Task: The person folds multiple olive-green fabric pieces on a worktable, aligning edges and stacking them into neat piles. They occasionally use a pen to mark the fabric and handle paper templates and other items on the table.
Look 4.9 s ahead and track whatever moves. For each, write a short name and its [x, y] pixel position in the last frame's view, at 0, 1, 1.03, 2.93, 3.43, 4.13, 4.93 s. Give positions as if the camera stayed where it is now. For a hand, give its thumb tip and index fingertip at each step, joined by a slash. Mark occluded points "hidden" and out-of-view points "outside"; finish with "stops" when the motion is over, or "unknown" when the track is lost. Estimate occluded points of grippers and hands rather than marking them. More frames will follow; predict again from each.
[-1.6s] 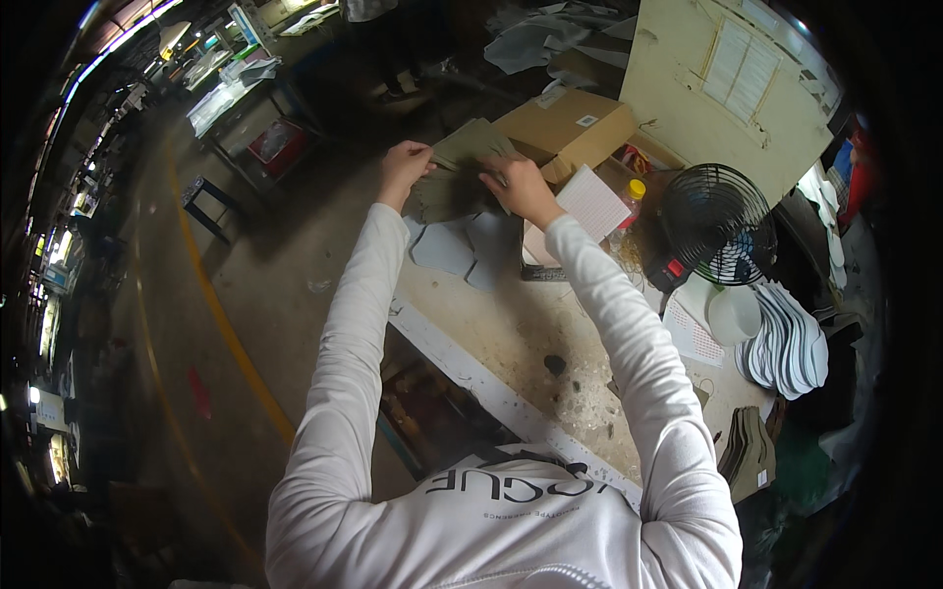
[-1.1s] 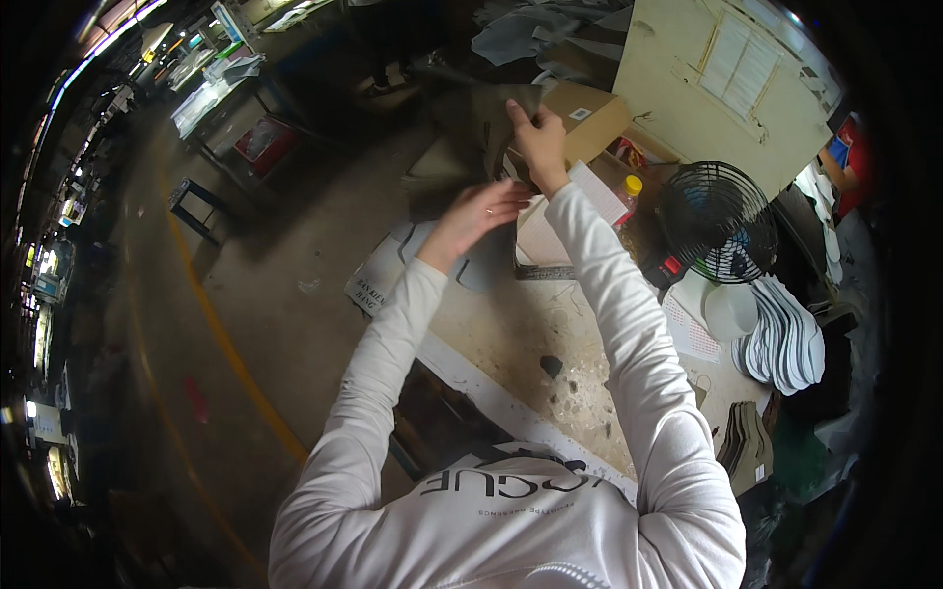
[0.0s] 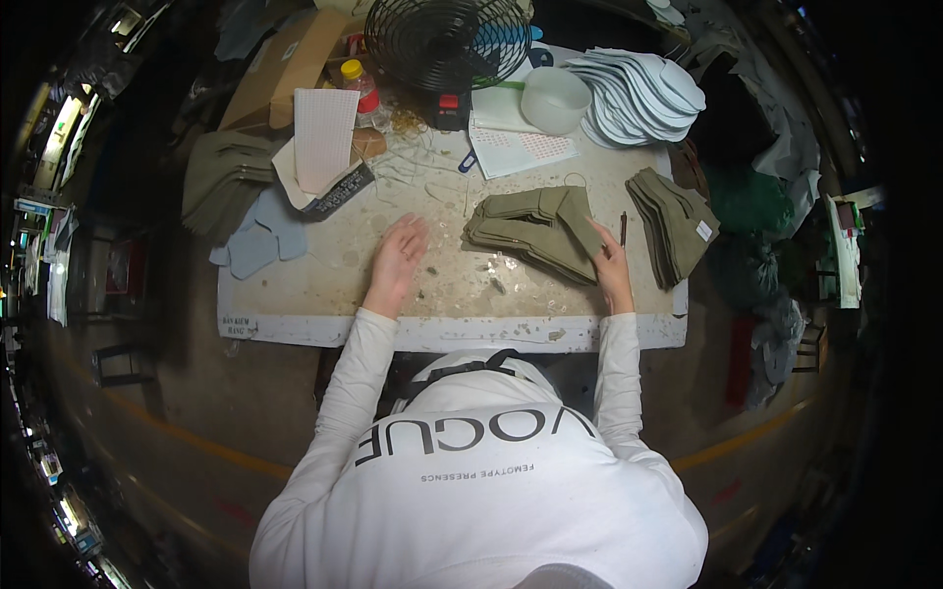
stack of olive-green fabric pieces: [523, 233] [523, 233] [523, 233] [523, 233] [523, 233] [543, 229] [422, 225]
thin rubber band: hidden hidden hidden [576, 183] [576, 183] [576, 183] [555, 196]
small bunch of olive fabric pieces: hidden [207, 173] [206, 167] [488, 204] [556, 226] hidden hidden
left hand: [405, 226]/[411, 214] [192, 218]/[194, 210] [191, 217]/[193, 209] [479, 240]/[465, 204] [543, 271]/[539, 273] [540, 252]/[512, 235] [366, 229]/[414, 215]
right hand: [583, 248]/[582, 221] [216, 197]/[200, 186] [214, 198]/[199, 185] [539, 224]/[532, 194] [581, 243]/[582, 217] [552, 243]/[565, 226] [548, 195]/[548, 188]

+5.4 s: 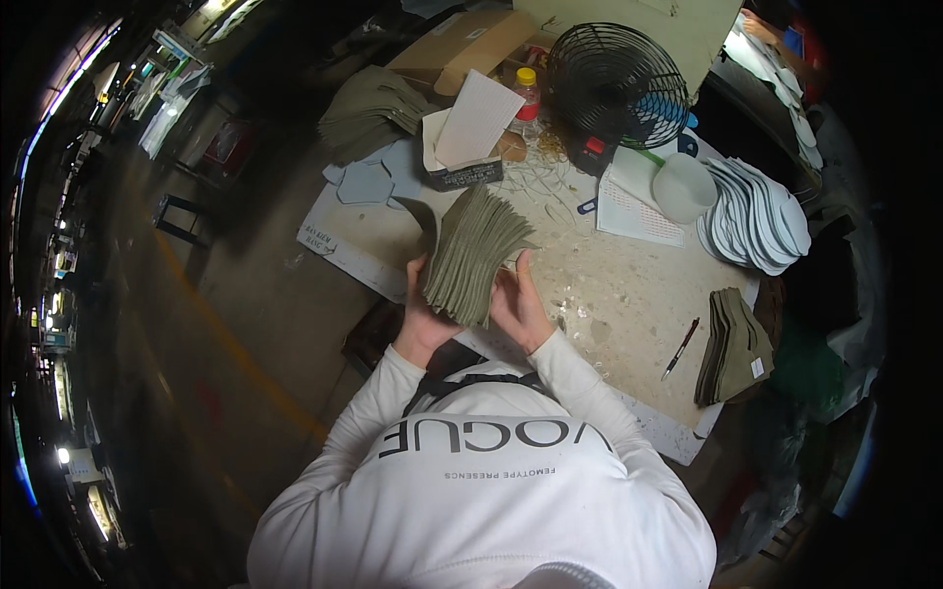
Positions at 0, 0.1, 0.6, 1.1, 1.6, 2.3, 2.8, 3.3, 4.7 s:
stack of olive-green fabric pieces: [469, 253] [464, 264] [478, 345] [359, 257] [443, 318] [378, 249] [405, 248] stops
thin rubber band: [615, 281] [605, 283] [517, 303] [504, 255] [447, 345] [401, 249] [425, 258] stops
small bunch of olive fabric pieces: hidden hidden hidden hidden hidden hidden hidden [360, 109] [395, 116]
left hand: [424, 252]/[474, 250] [420, 260]/[461, 261] [445, 317]/[466, 328] [320, 262]/[359, 252] [410, 317]/[434, 316] [363, 265]/[375, 271] [295, 151]/[302, 149] [336, 117]/[335, 118] [352, 103]/[337, 107]
right hand: [529, 245]/[481, 247] [540, 247]/[477, 253] [521, 310]/[472, 271] [662, 265]/[613, 239] [522, 217]/[452, 232] [511, 281]/[509, 281] [397, 118]/[391, 112] [356, 109]/[351, 96] [389, 48]/[383, 50]

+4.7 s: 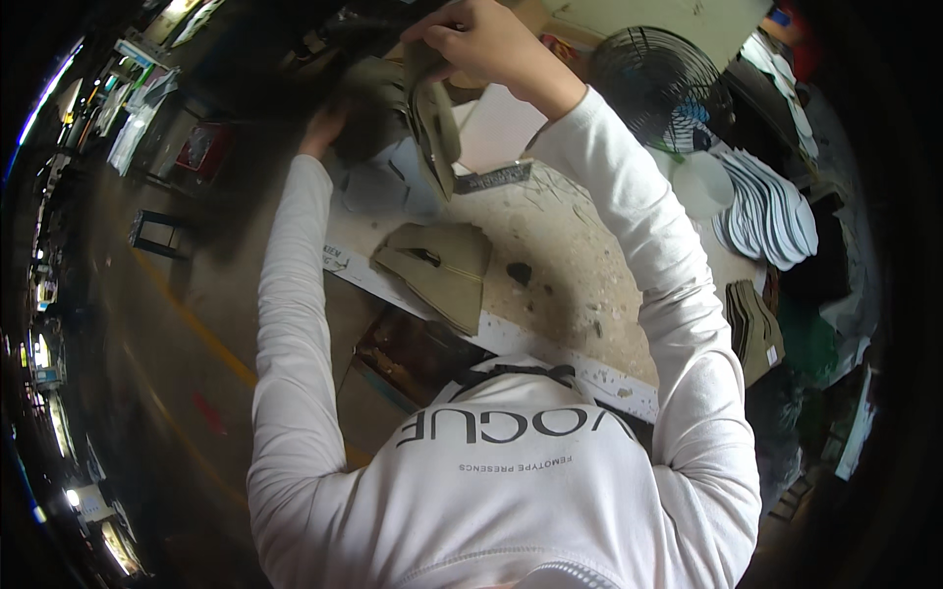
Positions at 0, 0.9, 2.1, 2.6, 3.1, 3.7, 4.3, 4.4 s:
large stack of olive-green fabric pieces: [371, 110] [374, 109] [367, 110] [377, 106] [278, 79] [336, 314] hidden hidden
small bunch of olive fabric pieces: [432, 118] [556, 276] stops
single olive fabric piece: hidden hidden hidden hidden [378, 120] [378, 120] [361, 131] [382, 117]
left hand: [350, 98]/[329, 102] [316, 104]/[343, 118] [348, 97]/[367, 117] [356, 95]/[383, 101] unknown
right hand: [432, 36]/[419, 38] [581, 199]/[578, 176] [373, 104]/[379, 78] [388, 108]/[393, 69] [319, 92]/[294, 40] [386, 365]/[325, 325] [356, 125]/[355, 119] [370, 130]/[373, 122]

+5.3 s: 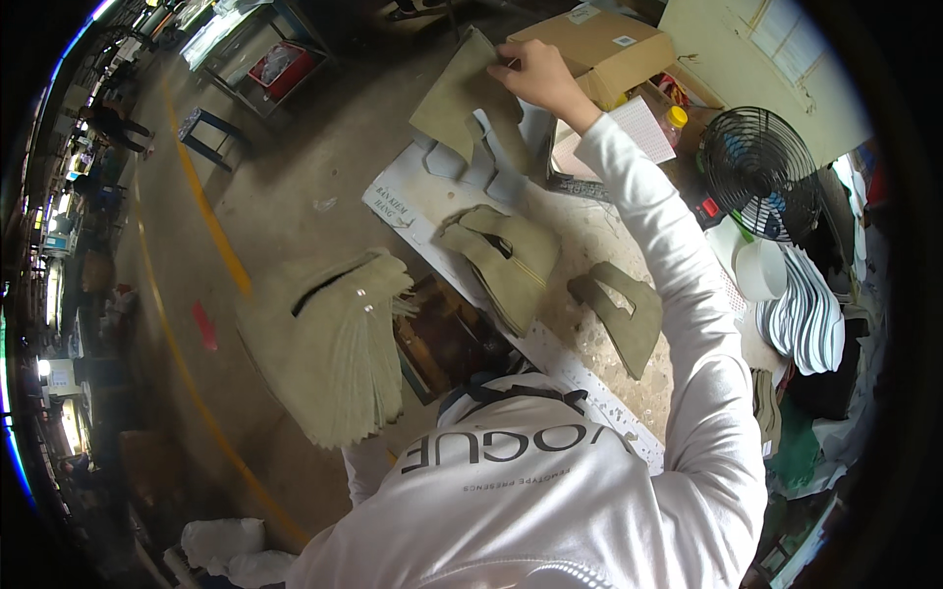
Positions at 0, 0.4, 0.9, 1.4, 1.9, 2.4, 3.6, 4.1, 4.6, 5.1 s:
large stack of olive-green fabric pieces: hidden hidden [472, 254] [511, 305] [508, 303] [500, 297] [508, 283] [509, 284] [505, 276] [497, 306]
single olive fabric piece: [469, 103] [519, 276] hidden hidden hidden hidden hidden hidden hidden hidden
small bunch of olive fabric pieces: hidden hidden hidden hidden hidden [528, 251] [663, 324] [626, 314] [642, 339] [642, 339]
right hand: [492, 72]/[490, 59] [531, 320]/[506, 299] [627, 219]/[556, 211] [538, 269]/[542, 238] [499, 291]/[500, 237] [492, 306]/[517, 273] [685, 333]/[690, 306] [648, 335]/[656, 317] [476, 320]/[492, 275] [510, 308]/[511, 274]

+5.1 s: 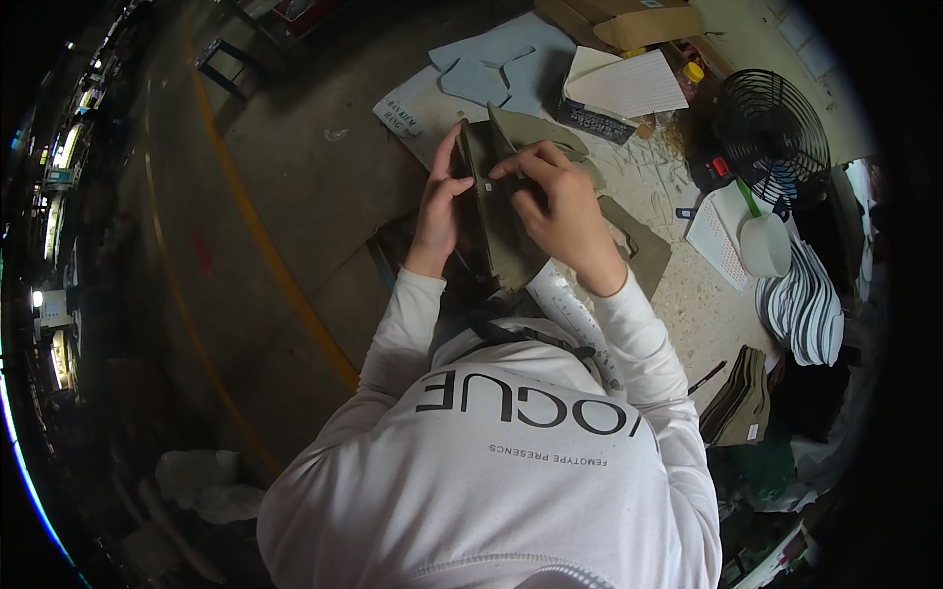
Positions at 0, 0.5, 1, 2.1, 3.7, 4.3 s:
large stack of olive-green fabric pieces: [494, 199] [496, 203] [519, 194] [520, 195] [522, 173] [515, 196]
small bunch of olive fabric pieces: [508, 155] [517, 153] [722, 231] [618, 239] [630, 260] hidden
small bunch of olive fabric pieces: hidden hidden hidden hidden [531, 154] [631, 256]
left hand: [467, 182]/[463, 123] [496, 179]/[461, 123] [479, 174]/[483, 138] [475, 177]/[476, 138] [437, 172]/[458, 134] [457, 169]/[459, 136]
right hand: [506, 198]/[510, 161] [521, 194]/[501, 141] [750, 267]/[751, 210] [628, 251]/[671, 239] [503, 218]/[471, 157] [645, 292]/[662, 267]

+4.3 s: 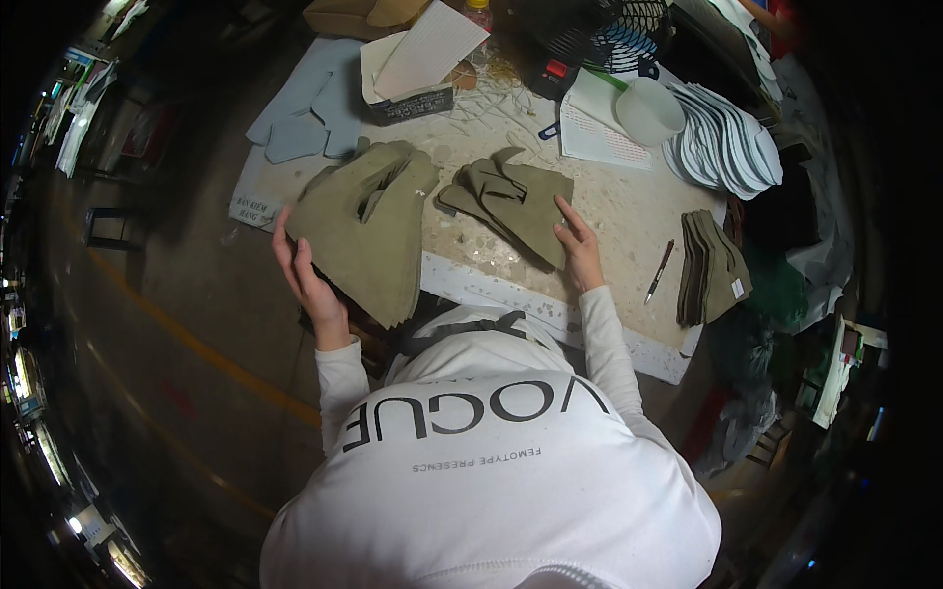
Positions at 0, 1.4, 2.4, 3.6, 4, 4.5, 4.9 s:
large stack of olive-green fabric pieces: [365, 228] [337, 242] [364, 240] [368, 230] [346, 240] [348, 242] [361, 245]
small bunch of olive fabric pieces: [519, 203] [477, 219] hidden hidden hidden hidden hidden
small bunch of olive fabric pieces: hidden [317, 207] [455, 179] [483, 217] stops
small bunch of olive fabric pieces: hidden hidden hidden hidden [358, 196] [352, 200] [408, 195]
left hand: [301, 240]/[289, 209] [270, 258]/[291, 205] [312, 236]/[293, 207] [283, 252]/[293, 204] [274, 258]/[289, 205] stops
right hand: [551, 228]/[554, 196] [359, 258]/[326, 229] [493, 205]/[484, 149] [477, 220]/[481, 201] [366, 270]/[350, 243] [379, 270]/[358, 249] [448, 225]/[412, 176]

